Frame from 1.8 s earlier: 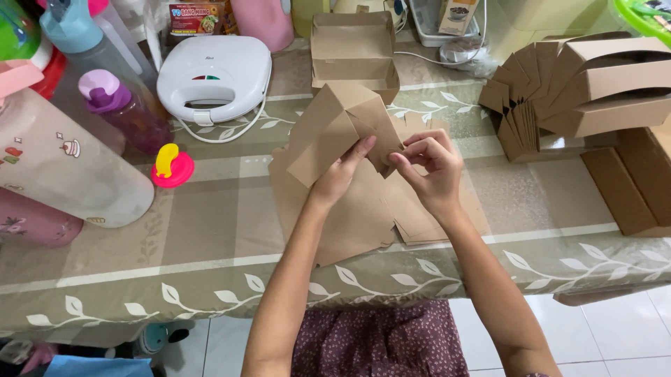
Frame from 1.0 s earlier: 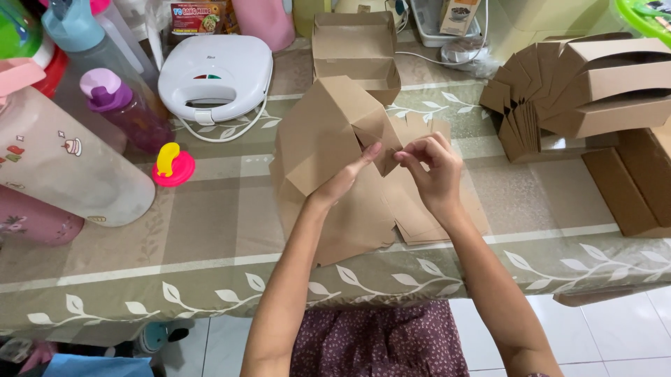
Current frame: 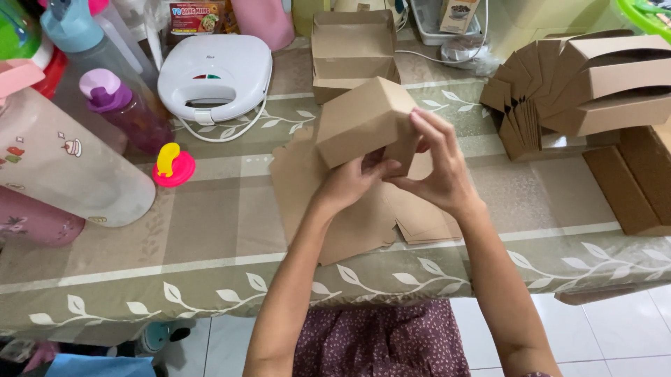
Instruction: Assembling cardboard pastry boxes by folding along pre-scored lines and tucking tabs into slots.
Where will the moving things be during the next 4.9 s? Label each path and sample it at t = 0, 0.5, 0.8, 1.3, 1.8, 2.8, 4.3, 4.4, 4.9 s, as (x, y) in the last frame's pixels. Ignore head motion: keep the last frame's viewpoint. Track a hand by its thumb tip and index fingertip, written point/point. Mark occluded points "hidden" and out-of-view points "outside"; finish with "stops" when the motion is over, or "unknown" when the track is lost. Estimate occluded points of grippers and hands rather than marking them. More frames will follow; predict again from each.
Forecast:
brown cardboard clamshell box: (365, 124) (402, 104) (354, 130) (345, 136) (352, 134) (350, 132) (353, 132) (348, 127) (353, 121)
left hand: (409, 157)/(396, 146) (388, 194)/(382, 181) (395, 157)/(374, 160) (394, 163)/(394, 149) (393, 154)/(382, 145) (388, 146)/(378, 141) (391, 156)/(385, 154) (381, 145)/(373, 144) (372, 138)/(364, 138)
right hand: (385, 171)/(412, 109) (500, 111)/(483, 93) (440, 127)/(455, 104) (402, 148)/(417, 136) (408, 145)/(439, 137) (408, 140)/(422, 123) (406, 138)/(412, 119) (397, 148)/(410, 128) (377, 168)/(393, 157)

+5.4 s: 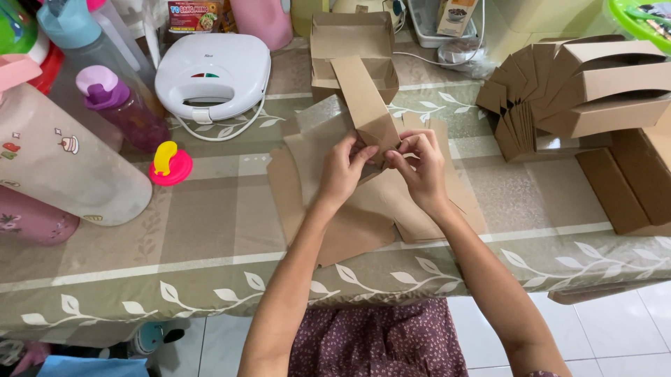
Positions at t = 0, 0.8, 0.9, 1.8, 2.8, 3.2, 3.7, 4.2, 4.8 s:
brown cardboard clamshell box: (354, 115) (358, 109) (358, 110) (356, 118) (401, 120) (407, 117) (414, 112) (415, 113) (403, 124)
left hand: (377, 144)/(371, 148) (377, 148)/(369, 152) (378, 147)/(367, 151) (389, 157)/(376, 161) (373, 143)/(360, 137) (369, 139)/(358, 131) (375, 145)/(382, 143) (378, 152)/(383, 148) (380, 187)/(376, 168)
right hand: (392, 151)/(404, 153) (390, 153)/(407, 155) (389, 154)/(406, 155) (380, 169)/(400, 123) (404, 168)/(468, 89) (391, 157)/(391, 151) (395, 154)/(390, 159) (395, 158)/(389, 162) (383, 172)/(382, 159)

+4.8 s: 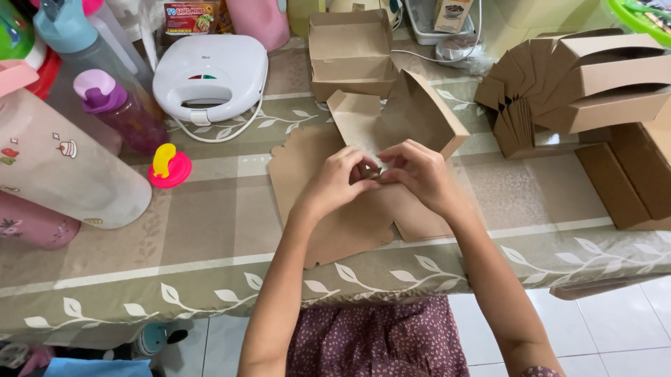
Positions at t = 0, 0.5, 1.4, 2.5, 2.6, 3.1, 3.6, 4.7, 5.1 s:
brown cardboard clamshell box: (404, 124) (392, 125) (389, 125) (366, 129) (364, 126) (371, 126) stops
left hand: (380, 187)/(377, 168) (361, 199)/(358, 186) (369, 194)/(360, 187) (377, 189)/(367, 164) (361, 217)/(363, 166) (348, 173)/(346, 177) (357, 181)/(349, 188) (356, 187)/(352, 196) (357, 184)/(361, 190)
right hand: (383, 172)/(383, 158) (367, 180)/(366, 188) (365, 177)/(371, 186) (408, 166)/(392, 167) (406, 171)/(387, 164) (367, 175)/(369, 168) (368, 175)/(363, 173) (374, 187)/(365, 188) (378, 186)/(374, 188)

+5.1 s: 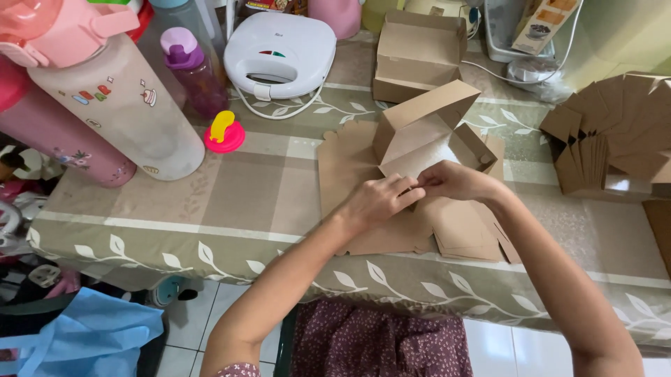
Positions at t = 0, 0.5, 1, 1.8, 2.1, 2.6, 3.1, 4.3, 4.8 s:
brown cardboard clamshell box: (430, 134) (426, 136) (423, 138) (433, 135) (457, 141) (446, 155) (444, 154) (541, 54) (541, 62)
brown cardboard clamshell box: (417, 57) (417, 57) (417, 57) (417, 57) (417, 57) (417, 57) (417, 57) (424, 61) (422, 84)
left hand: (408, 189)/(411, 195) (421, 218)/(415, 200) (414, 218)/(409, 205) (467, 142)/(464, 138) (381, 143)/(370, 103) (407, 132)/(402, 124) (412, 133)/(407, 137) (394, 100)/(390, 89) (392, 142)/(378, 138)
right hand: (423, 195)/(418, 196) (413, 197)/(412, 202) (418, 190)/(414, 187) (476, 145)/(471, 152) (508, 137)/(500, 143) (492, 142)/(486, 139) (488, 154)/(497, 150) (519, 132)/(507, 130) (516, 131)/(495, 131)

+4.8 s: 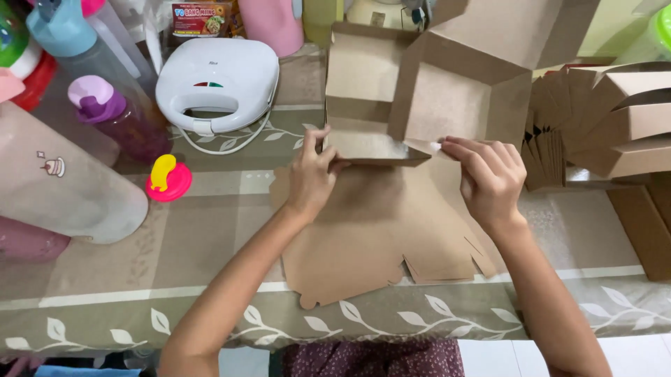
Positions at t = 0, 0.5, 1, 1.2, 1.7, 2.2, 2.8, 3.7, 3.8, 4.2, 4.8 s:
brown cardboard clamshell box: (477, 73) (347, 176) (335, 177) (352, 166) (359, 157) (379, 162) (370, 120) (376, 127) (374, 126) (366, 127) (357, 132)
brown cardboard clamshell box: (367, 99) (358, 172) (346, 174) (347, 172) (344, 173) (352, 170) (362, 167) (359, 170) (358, 170) (357, 169) hidden
left hand: (346, 164)/(331, 161) (336, 177)/(320, 168) (331, 173)/(317, 175) (329, 172)/(317, 176) (328, 173)/(317, 175) (329, 173)/(312, 172) (326, 173)/(305, 149) (329, 173)/(311, 150) (329, 174)/(310, 152) (330, 173)/(312, 155) (330, 169)/(319, 148)
right hand: (464, 146)/(443, 148) (388, 160)/(383, 164) (375, 166)/(374, 172) (375, 161)/(376, 168) (373, 162)/(377, 168) (367, 169)/(372, 170) (416, 129)/(407, 114) (399, 135)/(406, 125) (402, 131)/(403, 130) (401, 138)/(398, 134) (404, 139)/(409, 118)

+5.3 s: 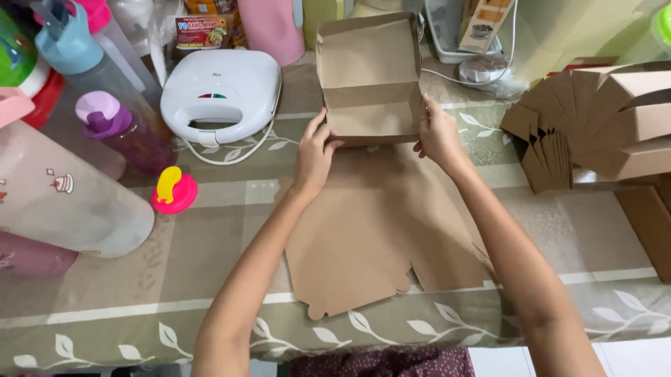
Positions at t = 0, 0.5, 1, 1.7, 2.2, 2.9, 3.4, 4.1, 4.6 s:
brown cardboard clamshell box: (370, 84) (362, 59) (382, 101) stops
flat die-cut cardboard box blank: (377, 222) (377, 222) (377, 222) (389, 222) (434, 173) (396, 209) (399, 204) (399, 217) (410, 196)
left hand: (342, 138)/(334, 138) (340, 122)/(336, 104) (356, 182)/(339, 152) (354, 190)/(341, 166) (289, 159)/(278, 143) (362, 222)/(368, 230) (384, 290)/(379, 268) (339, 283)/(339, 249) (347, 211)/(326, 233)
right hand: (426, 116)/(422, 98) (412, 96)/(416, 87) (437, 160)/(445, 147) (444, 187)/(449, 171) (549, 119)/(573, 111) (387, 274)/(388, 268) (383, 277)/(396, 240) (464, 294)/(464, 251) (490, 209)/(496, 201)

